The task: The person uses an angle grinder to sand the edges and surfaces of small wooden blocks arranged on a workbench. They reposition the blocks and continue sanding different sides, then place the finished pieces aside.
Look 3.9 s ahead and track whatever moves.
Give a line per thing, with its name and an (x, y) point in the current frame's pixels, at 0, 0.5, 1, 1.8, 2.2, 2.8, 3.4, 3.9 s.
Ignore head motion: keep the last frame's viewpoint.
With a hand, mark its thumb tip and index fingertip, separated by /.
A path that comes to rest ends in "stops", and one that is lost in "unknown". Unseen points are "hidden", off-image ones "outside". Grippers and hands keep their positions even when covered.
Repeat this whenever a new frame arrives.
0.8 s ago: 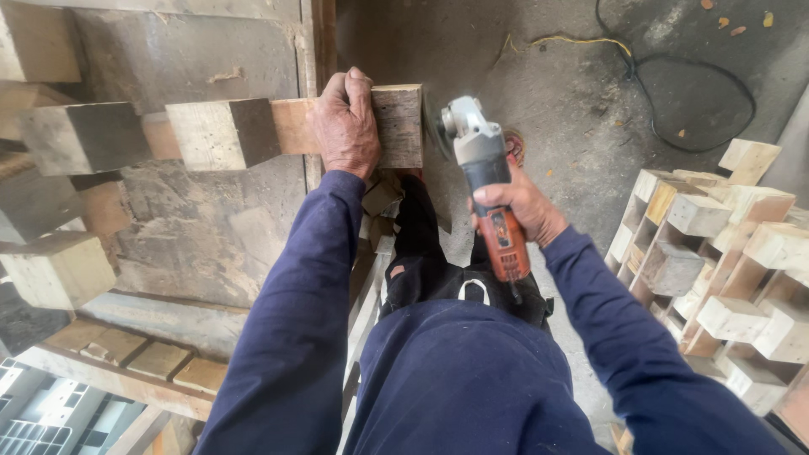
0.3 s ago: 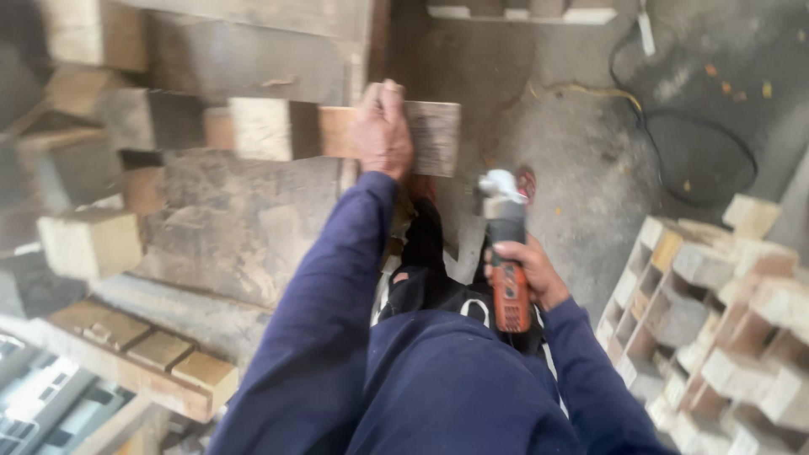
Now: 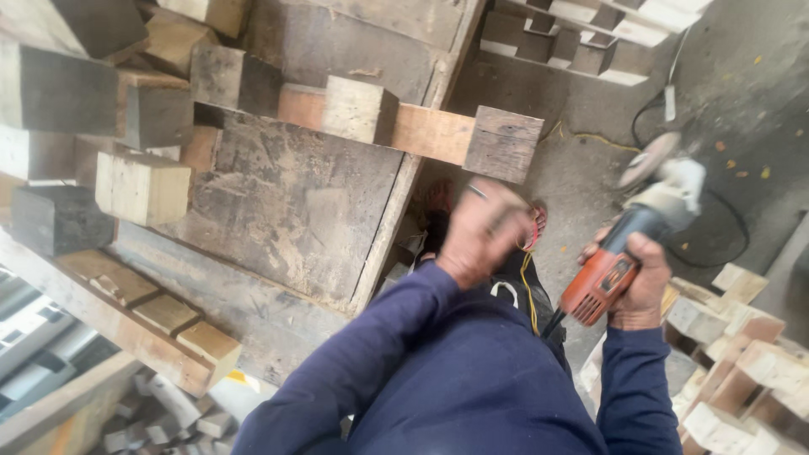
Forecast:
orange and black angle grinder: (632, 238) (663, 136) outside outside outside outside outside outside
left hand: (519, 222)/(520, 203) (577, 242)/(578, 186) (597, 174)/(595, 129) (364, 60)/(352, 68) (366, 59)/(358, 71) (367, 61)/(361, 72) (367, 63)/(360, 74) (383, 75)/(342, 55)
right hand: (635, 242)/(614, 227) (700, 139)/(674, 130) (657, 13)/outside outside outside outside outside (538, 87)/(541, 87)

